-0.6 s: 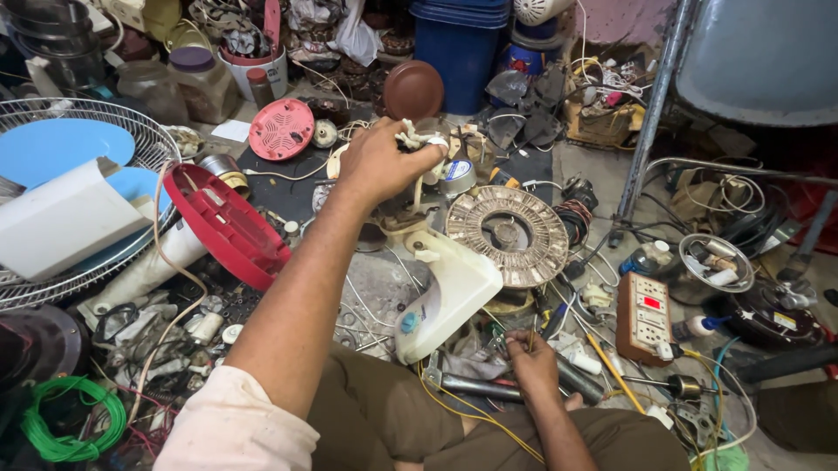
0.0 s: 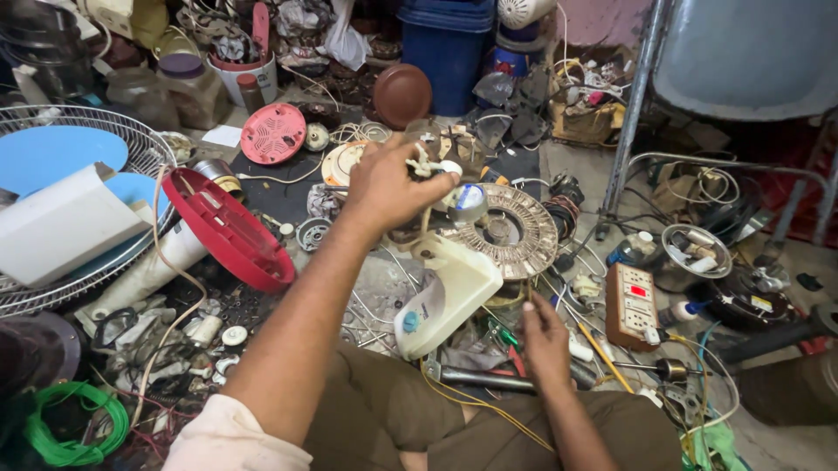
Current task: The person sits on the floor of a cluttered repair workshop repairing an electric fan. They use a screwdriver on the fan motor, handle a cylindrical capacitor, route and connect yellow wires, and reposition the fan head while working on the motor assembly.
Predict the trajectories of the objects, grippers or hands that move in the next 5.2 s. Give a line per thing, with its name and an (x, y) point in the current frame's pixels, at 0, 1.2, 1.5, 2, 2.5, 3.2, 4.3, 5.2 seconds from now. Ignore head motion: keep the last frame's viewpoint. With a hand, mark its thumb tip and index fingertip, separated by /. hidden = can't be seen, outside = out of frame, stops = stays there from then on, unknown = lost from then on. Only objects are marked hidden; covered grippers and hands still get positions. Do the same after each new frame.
white fan stand with motor assembly: (452, 272) (468, 308) (449, 308) stops
yellow-handled screwdriver: hidden hidden hidden (585, 290) (598, 281) (587, 269) stops
left hand: (453, 183)/(428, 155) (559, 220)/(551, 213) (520, 258)/(522, 247) (532, 300)/(529, 293) (533, 298)/(531, 295) (533, 301)/(533, 303) stops
right hand: (527, 306)/(528, 290) (558, 249)/(549, 258) (567, 271)/(547, 278) (593, 295)/(592, 281) (607, 268)/(623, 254) (592, 261)/(613, 250) (590, 260)/(606, 248) (597, 259)/(603, 247)

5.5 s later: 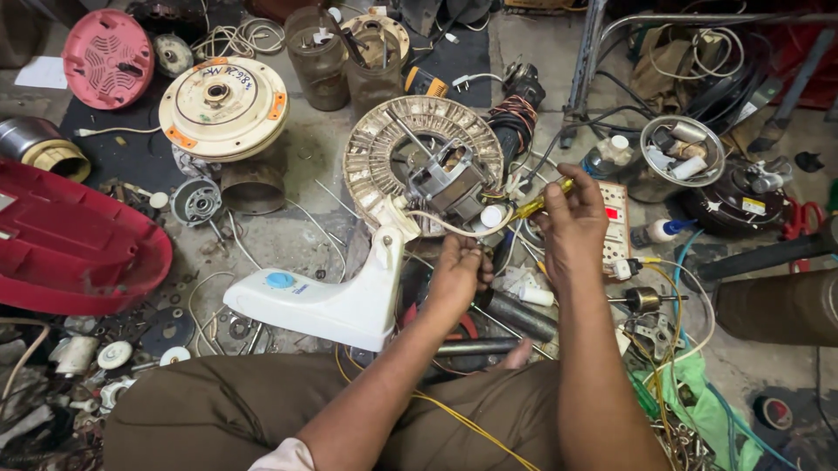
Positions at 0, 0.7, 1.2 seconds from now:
left hand: (477, 250)/(478, 248) (472, 248)/(469, 232) (463, 238)/(464, 246)
right hand: (550, 180)/(562, 160) (547, 181)/(560, 164) (552, 193)/(551, 182)

